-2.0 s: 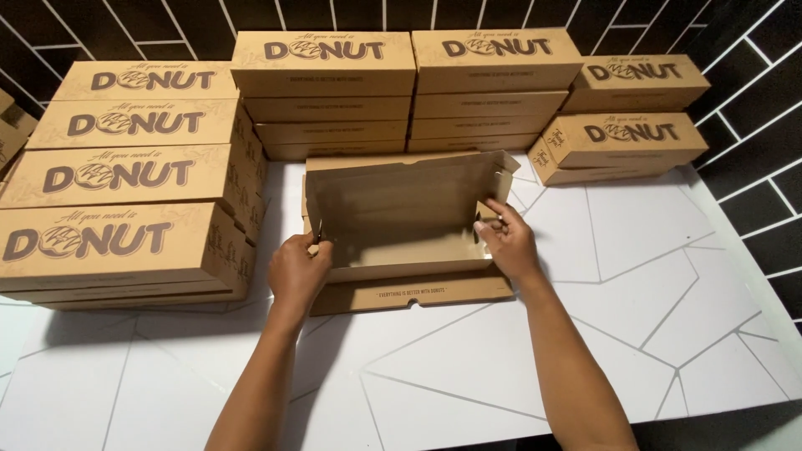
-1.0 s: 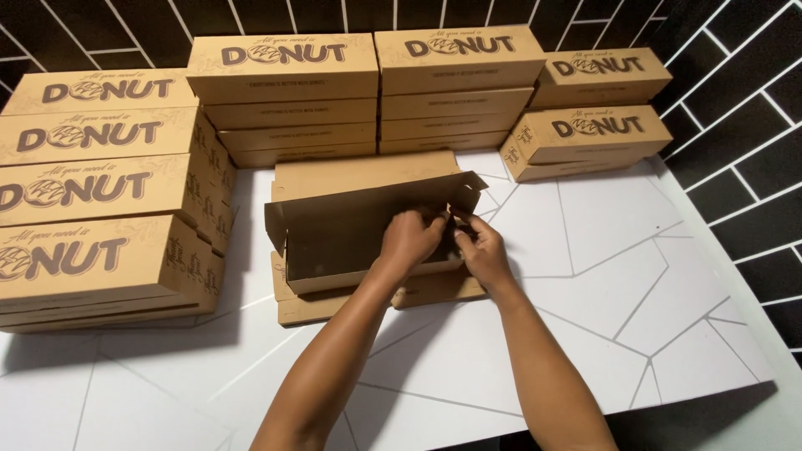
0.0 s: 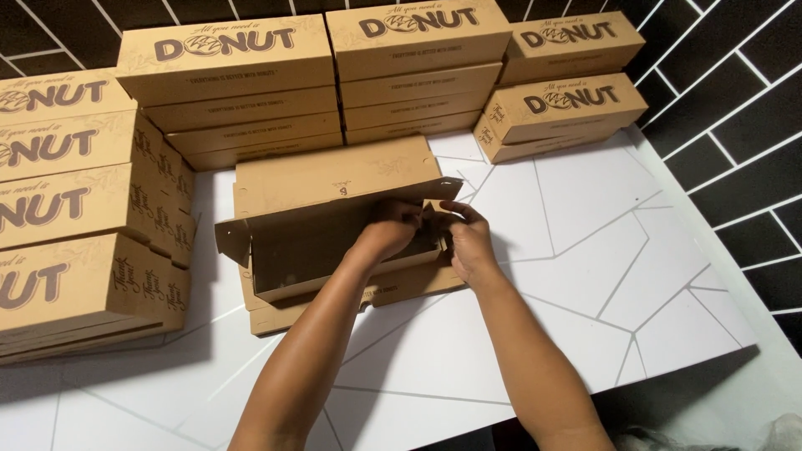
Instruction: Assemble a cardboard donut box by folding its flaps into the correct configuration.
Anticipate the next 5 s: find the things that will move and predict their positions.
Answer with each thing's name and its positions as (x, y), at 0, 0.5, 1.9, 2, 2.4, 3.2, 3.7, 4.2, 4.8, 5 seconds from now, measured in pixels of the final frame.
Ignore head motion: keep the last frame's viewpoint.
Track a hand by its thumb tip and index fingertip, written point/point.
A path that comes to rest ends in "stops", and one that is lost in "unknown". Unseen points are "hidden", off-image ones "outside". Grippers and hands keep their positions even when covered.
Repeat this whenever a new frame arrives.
brown cardboard donut box: (342, 243) (343, 242) (343, 224) (342, 225) (353, 237) (348, 234) (345, 237) (345, 240) (352, 237) (352, 237)
left hand: (421, 218)/(427, 217) (428, 219)/(432, 215) (421, 223)/(419, 205) (423, 221)/(418, 205) (266, 256)/(247, 255) (255, 242)/(248, 246) (255, 238)/(258, 246) (247, 245)/(257, 245) (219, 283)/(258, 228) (211, 263)/(256, 247)
right hand: (435, 221)/(439, 203) (440, 219)/(440, 205) (418, 215)/(429, 217) (424, 221)/(433, 218) (440, 225)/(443, 211) (449, 226)/(444, 232) (440, 218)/(436, 214) (431, 211)/(434, 213) (456, 215)/(443, 203) (481, 214)/(454, 211)

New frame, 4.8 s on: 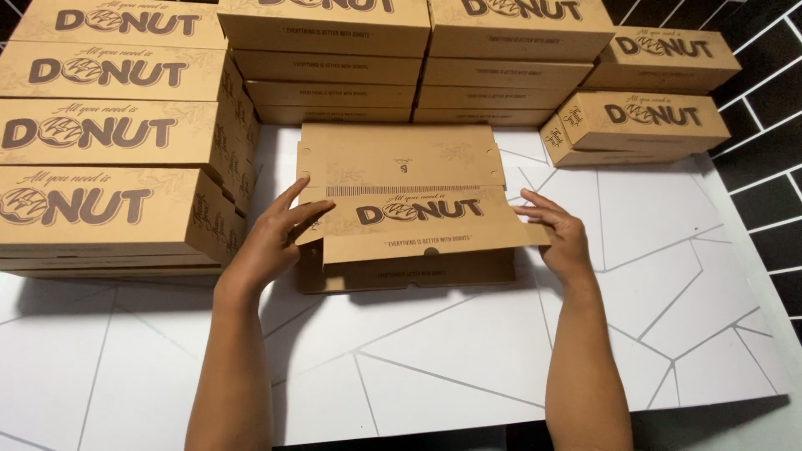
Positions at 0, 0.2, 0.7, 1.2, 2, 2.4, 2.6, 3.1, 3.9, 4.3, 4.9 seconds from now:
left hand: (282, 252)/(329, 203) (279, 230)/(326, 221) (383, 270)/(385, 224) (379, 265)/(394, 236) (384, 254)/(380, 225) (381, 253)/(378, 223) (384, 251)/(377, 223) (387, 251)/(379, 224) (388, 255)/(380, 226) stops
right hand: (526, 223)/(515, 209) (555, 227)/(527, 219) (470, 256)/(470, 234) (462, 253)/(465, 237) (351, 196)/(351, 192) (463, 189)/(464, 182) (489, 192)/(492, 182) (485, 210)/(485, 201) (502, 246)/(502, 226) (506, 245)/(507, 230) (460, 250)/(463, 243)

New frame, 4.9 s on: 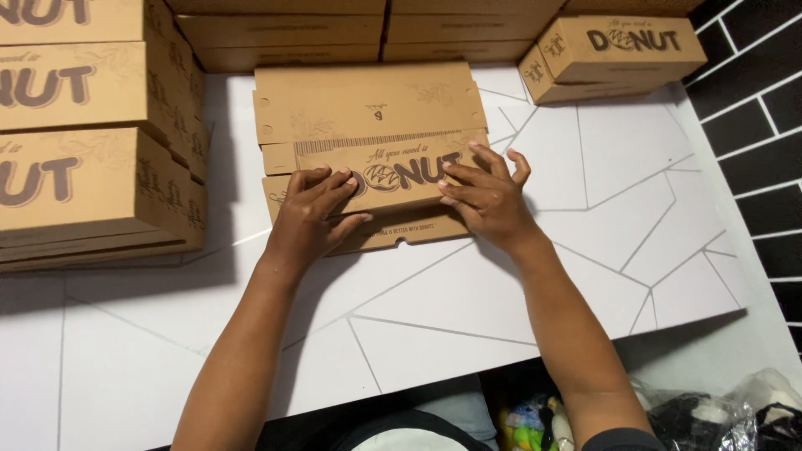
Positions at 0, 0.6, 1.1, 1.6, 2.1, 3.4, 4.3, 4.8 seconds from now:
left hand: (367, 215)/(355, 182) (359, 214)/(357, 194) (357, 218)/(360, 205) (354, 215)/(357, 211) (357, 209)/(360, 211) (339, 226)/(343, 218) (341, 227)/(342, 212) (331, 222)/(334, 198)
right hand: (440, 200)/(442, 193) (380, 210)/(383, 209) (405, 208)/(405, 208) (447, 197)/(446, 194) (431, 199)/(430, 197) (462, 206)/(461, 173) (463, 204)/(462, 189) (460, 188)/(464, 181)

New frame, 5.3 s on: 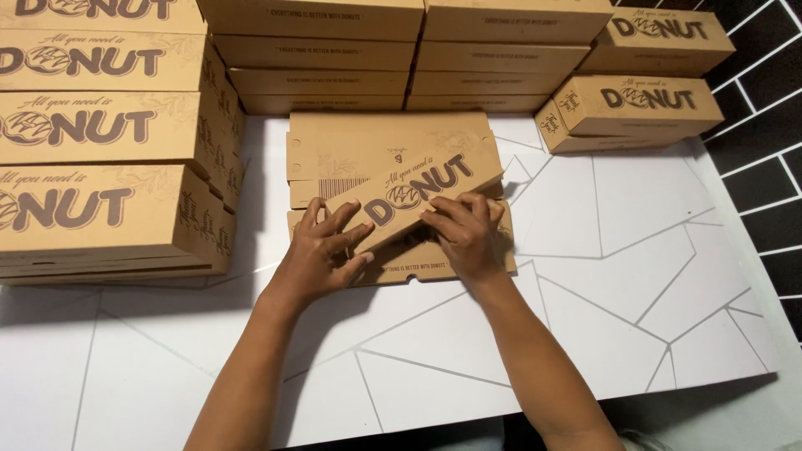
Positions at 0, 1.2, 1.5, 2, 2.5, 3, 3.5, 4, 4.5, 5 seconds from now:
brown cardboard donut box: (411, 200) (424, 188) (424, 191) (429, 190) (421, 177) (417, 177) (417, 175) (412, 178) (406, 187) (411, 194)
left hand: (367, 259)/(371, 231) (384, 282)/(386, 225) (375, 272)/(387, 231) (377, 264)/(377, 230) (359, 247)/(353, 231) (340, 238)/(343, 226) (340, 240)/(342, 226) (348, 239)/(345, 230) (349, 235)/(333, 228) (343, 233)/(329, 236)
right hand: (429, 220)/(424, 216) (404, 253)/(392, 250) (424, 250)/(439, 236) (412, 252)/(415, 250) (385, 205)/(383, 207) (374, 211)/(377, 199) (374, 212)/(376, 197) (372, 217)/(373, 203) (362, 223)/(361, 219) (357, 224)/(356, 226)

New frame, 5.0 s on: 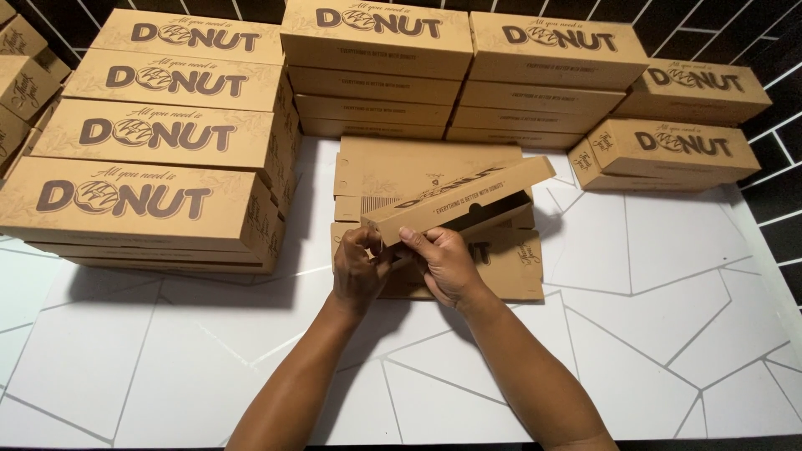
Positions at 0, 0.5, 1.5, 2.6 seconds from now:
brown cardboard donut box: (451, 210) (459, 211) (447, 221) (445, 232)
left hand: (385, 241)/(374, 242) (386, 241)/(379, 208) (363, 231)/(372, 228) (368, 234)/(380, 227)
right hand: (401, 233)/(399, 236) (408, 227)/(406, 222) (438, 207)/(435, 218) (513, 208)/(497, 190)

